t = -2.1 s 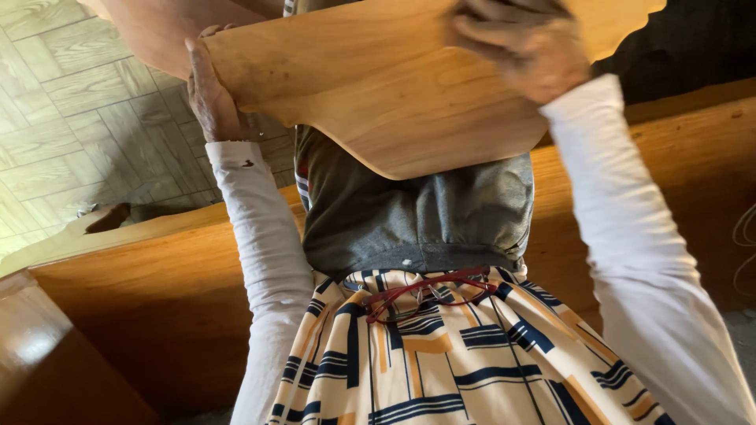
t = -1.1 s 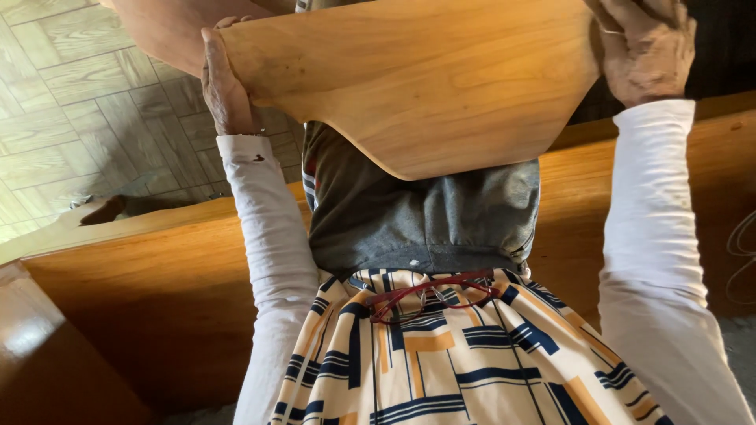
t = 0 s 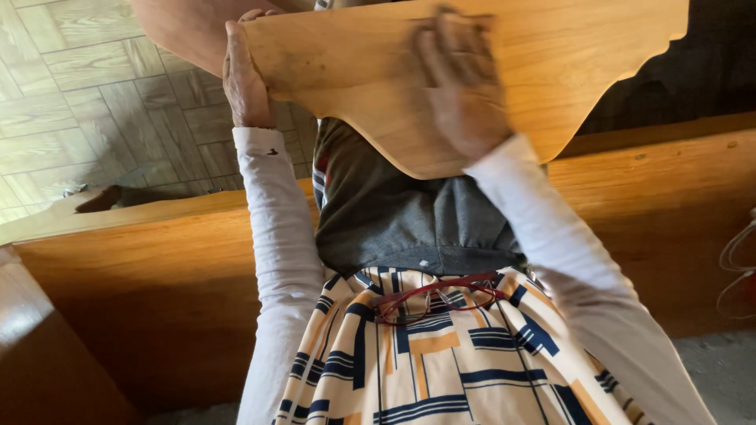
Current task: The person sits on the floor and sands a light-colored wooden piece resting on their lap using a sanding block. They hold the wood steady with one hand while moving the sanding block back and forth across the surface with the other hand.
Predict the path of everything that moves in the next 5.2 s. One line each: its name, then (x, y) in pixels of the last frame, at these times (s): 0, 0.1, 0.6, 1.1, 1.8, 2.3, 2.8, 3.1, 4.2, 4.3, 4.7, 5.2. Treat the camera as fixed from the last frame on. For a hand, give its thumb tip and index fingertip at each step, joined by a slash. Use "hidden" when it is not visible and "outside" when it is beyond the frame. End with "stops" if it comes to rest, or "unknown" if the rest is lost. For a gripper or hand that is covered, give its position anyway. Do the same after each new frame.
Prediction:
brown sandpaper block: (454, 47) (480, 51) (306, 40) (367, 65) (299, 61) (320, 78) (330, 88) (335, 87) (274, 74) (255, 71) (393, 56) (258, 47)
left hand: (224, 26)/(260, 9) (224, 27)/(260, 10) (229, 32)/(257, 1) (236, 67)/(214, 32) (182, 88)/(244, 43) (185, 102)/(240, 50) (184, 107)/(239, 56) (187, 108)/(243, 54) (187, 116)/(242, 60) (186, 115)/(243, 60) (175, 105)/(238, 54) (174, 108)/(244, 69)
right hand: (426, 79)/(413, 39) (452, 79)/(437, 47) (302, 65)/(274, 31) (341, 99)/(333, 57) (285, 93)/(261, 56) (309, 111)/(285, 83) (331, 123)/(298, 104) (327, 128)/(302, 102) (281, 110)/(241, 98) (254, 108)/(224, 90) (373, 98)/(349, 68) (260, 83)/(224, 63)

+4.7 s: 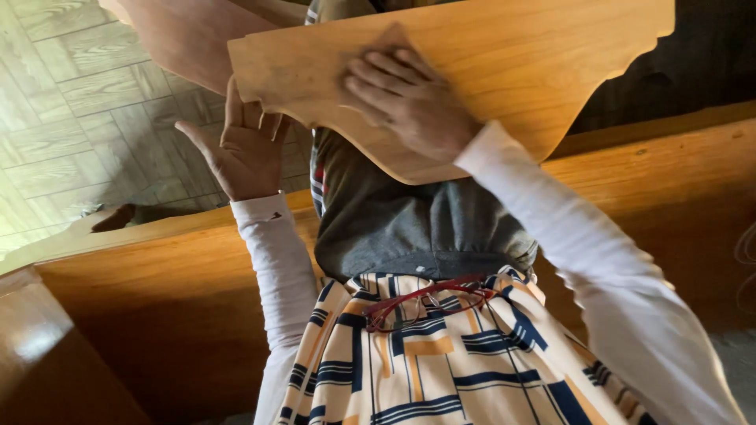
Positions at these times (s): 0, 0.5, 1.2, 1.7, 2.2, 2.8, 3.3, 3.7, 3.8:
brown sandpaper block: (384, 68) (255, 68) (274, 75) (351, 64) (266, 42) (589, 31) (574, 39) (580, 34) (554, 32)
left hand: (178, 127)/(236, 75) (177, 131)/(241, 90) (158, 130)/(219, 74) (173, 116)/(225, 68) (202, 100)/(217, 69) (450, 100)/(427, 44) (412, 79)/(385, 22) (394, 74)/(366, 23) (391, 74)/(363, 23)
right hand: (367, 110)/(342, 82) (258, 102)/(223, 85) (286, 100)/(244, 84) (355, 97)/(313, 76) (252, 96)/(233, 51) (562, 51)/(568, 10) (558, 55)/(554, 16) (631, 42)/(612, 13) (538, 41)/(544, 1)

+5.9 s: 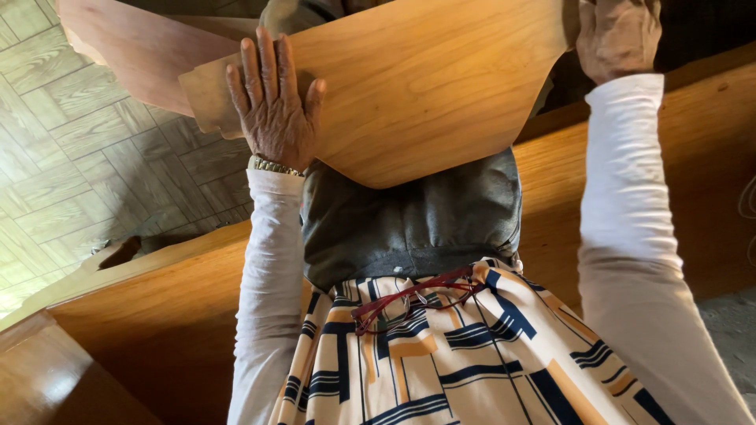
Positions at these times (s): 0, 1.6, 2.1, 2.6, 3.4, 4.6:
light-colored shaped wooden board: (405, 85) (402, 86) (400, 88) (398, 86) (400, 88) (390, 86)
brown sandpaper block: (585, 17) (567, 8) (482, 14) (390, 24) (542, 6) (291, 60)
left hand: (321, 82)/(280, 38) (319, 83)/(278, 39) (312, 83)/(272, 40) (300, 79)/(265, 38) (303, 80)/(268, 40) (223, 78)/(224, 30)
right hand: outside/(599, 0) outside (470, 23)/outside (395, 51)/(370, 9) (520, 1)/outside (268, 104)/(251, 69)

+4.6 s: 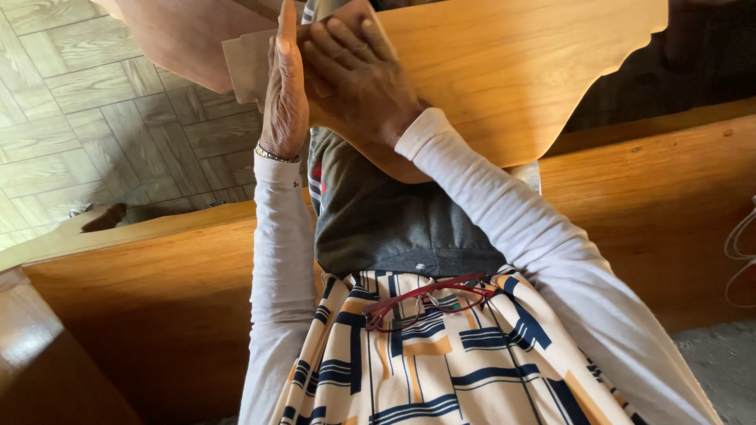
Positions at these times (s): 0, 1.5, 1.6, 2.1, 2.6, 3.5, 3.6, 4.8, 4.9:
brown sandpaper block: (343, 42) (611, 41) (612, 41) (611, 40) (611, 41) (387, 60) (349, 57) (584, 50) (621, 52)
left hand: (284, 47)/outside (311, 48)/(303, 7) (311, 48)/(303, 7) (311, 46)/(302, 4) (309, 47)/(303, 6) (275, 44)/(274, 5) (270, 51)/(268, 13) (352, 81)/(309, 27) (354, 77)/(312, 26)
right hand: (311, 83)/(301, 45) (598, 29)/(601, 14) (598, 29)/(600, 15) (597, 29)/(600, 14) (597, 26)/(598, 21) (379, 98)/(357, 64) (320, 108)/(313, 64) (564, 60)/(561, 28) (606, 51)/(607, 26)

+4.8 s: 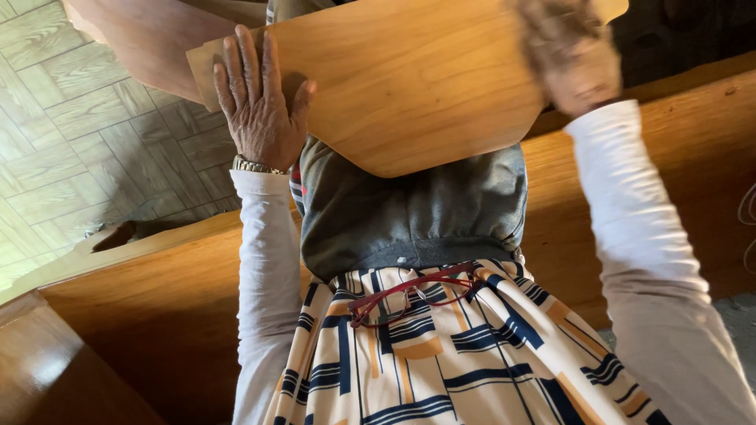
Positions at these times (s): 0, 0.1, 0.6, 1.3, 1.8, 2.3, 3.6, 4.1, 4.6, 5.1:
brown sandpaper block: (553, 24) (595, 21) (547, 54) (336, 93) (399, 123) (521, 96) (384, 154) (511, 145) (443, 147) (426, 149)
left hand: (315, 85)/(266, 35) (316, 80)/(269, 34) (283, 69)/(241, 29) (263, 64)/(238, 31) (278, 68)/(239, 30) (280, 67)/(236, 28) (274, 68)/(236, 30) stops
right hand: (533, 37)/(526, 3) (579, 22)/outside (519, 77)/(523, 43) (324, 140)/(302, 107) (389, 154)/(368, 139) (525, 131)/(501, 98) (385, 189)/(356, 176) (527, 174)/(489, 153) (436, 179)/(420, 167) (420, 185)/(402, 169)

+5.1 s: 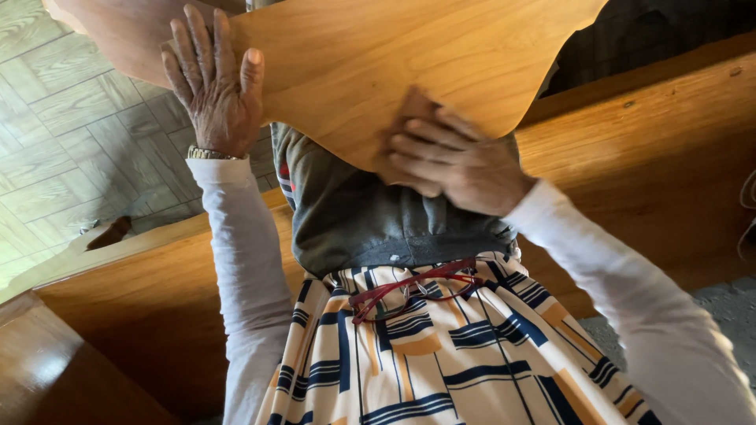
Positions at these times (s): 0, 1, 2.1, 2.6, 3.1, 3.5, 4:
light-colored shaped wooden board: (396, 68) (396, 70) (395, 68) (400, 71) (398, 73) (391, 71) (375, 70)
brown sandpaper block: (419, 139) (521, 39) (273, 90) (483, 54) (483, 31) (483, 12) (273, 54)
left hand: (254, 57)/(216, 15) (251, 56)/(213, 13) (215, 53)/(201, 13) (272, 65)/(211, 17) (272, 70)/(208, 23) (245, 64)/(202, 22) (153, 75)/(133, 24)
right hand: (414, 177)/(395, 161) (522, 67)/(497, 43) (276, 144)/(233, 121) (478, 91)/(458, 63) unknown

